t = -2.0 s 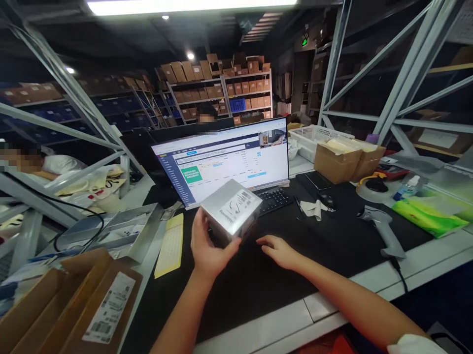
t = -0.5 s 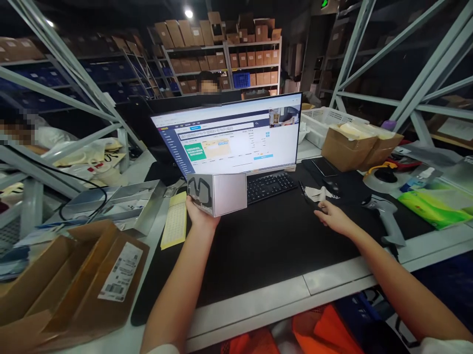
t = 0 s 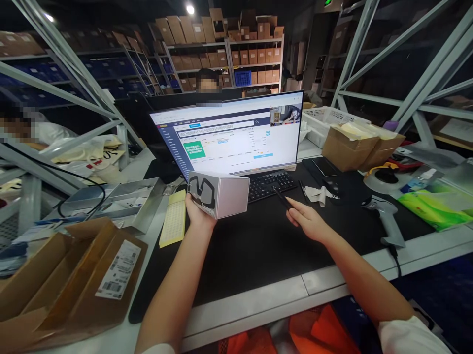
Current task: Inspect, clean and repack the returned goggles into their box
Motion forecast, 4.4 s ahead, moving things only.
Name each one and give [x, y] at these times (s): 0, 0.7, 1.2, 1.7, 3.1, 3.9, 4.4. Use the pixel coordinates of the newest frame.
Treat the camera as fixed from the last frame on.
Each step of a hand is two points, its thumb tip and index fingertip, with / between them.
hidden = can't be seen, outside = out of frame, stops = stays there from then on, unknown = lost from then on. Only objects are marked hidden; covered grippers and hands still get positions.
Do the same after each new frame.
silver goggles box sleeve: [218, 195] [256, 209] [260, 209] [243, 202] [226, 237] [250, 231] [239, 230]
black utility knife: [284, 201] [287, 214] [286, 212] [284, 210] [279, 210] [278, 214] [299, 224]
left hand: [192, 191]/[203, 182] [229, 195]/[243, 195] [233, 196]/[233, 191] [213, 190]/[222, 185] [210, 223]/[207, 230] [248, 249]/[249, 227] [238, 254]/[231, 228]
right hand: [288, 209]/[279, 198] [282, 215]/[280, 202] [292, 198]/[286, 211] [292, 213]/[286, 219] [284, 214]/[282, 221] [284, 223]/[275, 217] [281, 224]/[272, 229]

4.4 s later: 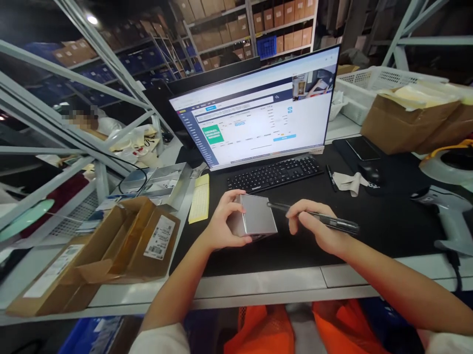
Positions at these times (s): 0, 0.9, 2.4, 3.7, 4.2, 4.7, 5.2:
silver goggles box sleeve: [253, 216] [247, 222] [260, 224] [261, 229] [261, 222] [268, 231] [270, 236]
black utility knife: [318, 217] [272, 210] [287, 208] [286, 208] [288, 207] [308, 227] [305, 222]
left hand: [251, 239]/[244, 213] [251, 246]/[245, 219] [246, 247]/[251, 222] [248, 255]/[250, 222] [249, 247]/[246, 218] [257, 258]/[256, 231] [260, 263]/[260, 238]
right hand: [295, 216]/[286, 219] [251, 215]/[241, 228] [271, 208]/[269, 198] [271, 210]/[271, 198] [272, 212]/[274, 195] [297, 223]/[282, 227] [282, 220]/[274, 232]

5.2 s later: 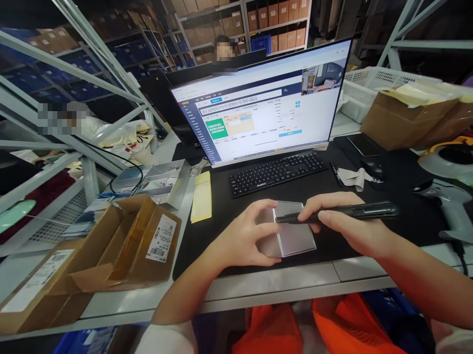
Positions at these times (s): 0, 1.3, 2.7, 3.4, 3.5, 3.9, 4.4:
silver goggles box sleeve: [290, 230] [285, 227] [295, 217] [296, 217] [296, 217] [287, 219] [279, 221]
silver inner box tray: hidden hidden hidden [338, 212] [338, 212] [338, 212] [331, 221]
black utility knife: [340, 212] [347, 233] [344, 184] [350, 189] [355, 186] [417, 169] [362, 197]
left hand: [280, 259]/[281, 232] [279, 255]/[278, 223] [285, 239]/[285, 202] [283, 239]/[282, 209] [281, 239]/[282, 210] [274, 240]/[275, 208] [262, 243]/[254, 211]
right hand: [313, 211]/[303, 224] [317, 232]/[302, 243] [321, 197]/[319, 200] [335, 201]/[335, 207] [339, 200]/[339, 206] [373, 172]/[368, 175] [324, 241]/[304, 195]

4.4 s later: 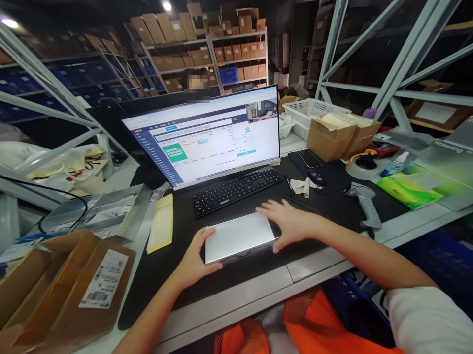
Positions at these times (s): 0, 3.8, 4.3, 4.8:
silver goggles box sleeve: [236, 237] [131, 268] [131, 251] [131, 251]
silver inner box tray: [274, 229] [249, 223] stops
black utility knife: [299, 205] [293, 176] [305, 175] [309, 179]
left hand: [221, 262]/[215, 230] [150, 295]/[96, 300] unknown
right hand: [275, 249]/[257, 209] [296, 183]/[295, 182] [307, 182]/[303, 179] [312, 187]/[311, 181]

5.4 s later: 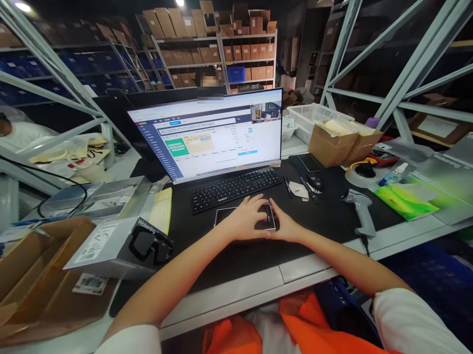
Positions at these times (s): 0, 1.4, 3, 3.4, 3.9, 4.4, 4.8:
black goggles case: [244, 217] [236, 203] [202, 207] [251, 264] [250, 259] [256, 259] [258, 258]
small white packet: hidden hidden hidden [258, 200] [258, 200] [259, 199] [240, 207]
left hand: [270, 237]/[265, 226] [232, 214]/[232, 199] [214, 224]/[183, 185] [248, 287]/[258, 243] [252, 276]/[259, 239] [254, 279]/[259, 243] [255, 277]/[259, 243]
right hand: [265, 239]/[269, 198] [275, 219]/[275, 219] [272, 226]/[266, 213] [273, 237]/[270, 238] [261, 196]/[258, 193] [258, 193]/[258, 195] [249, 204]/[248, 205]

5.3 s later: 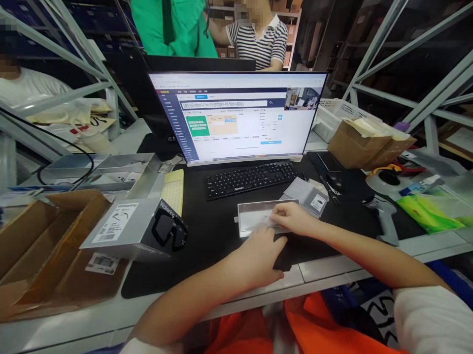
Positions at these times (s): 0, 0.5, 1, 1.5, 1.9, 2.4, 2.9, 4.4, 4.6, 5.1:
silver inner box tray: [262, 217] [262, 217] [264, 208] [258, 205] [262, 209] [254, 216] [259, 206] [250, 205] stops
black goggles case: [279, 254] [282, 250] [275, 239] [218, 186] [258, 191] [257, 193] [217, 167] [246, 205] stops
frosted plastic pouch with label: [306, 197] [306, 197] [306, 197] [306, 197] [306, 197] [306, 197] [306, 197] [306, 191] [320, 171] [298, 178]
left hand: [284, 277]/[287, 243] [281, 273]/[285, 240] [275, 256]/[282, 224] [233, 207]/[207, 162] [266, 207]/[263, 179] [265, 201]/[262, 179] [193, 150]/[209, 148] [299, 205]/[301, 193] [298, 199]/[297, 188] [291, 186]/[290, 183]
right hand: [269, 218]/[274, 224] [264, 218]/[268, 217] [292, 206]/[285, 198] [279, 201]/[269, 194] [263, 229]/[265, 222] [273, 223]/[273, 215] [285, 217]/[277, 209] [324, 186]/[321, 186] [340, 174]/[337, 172] [328, 175]/[326, 174]

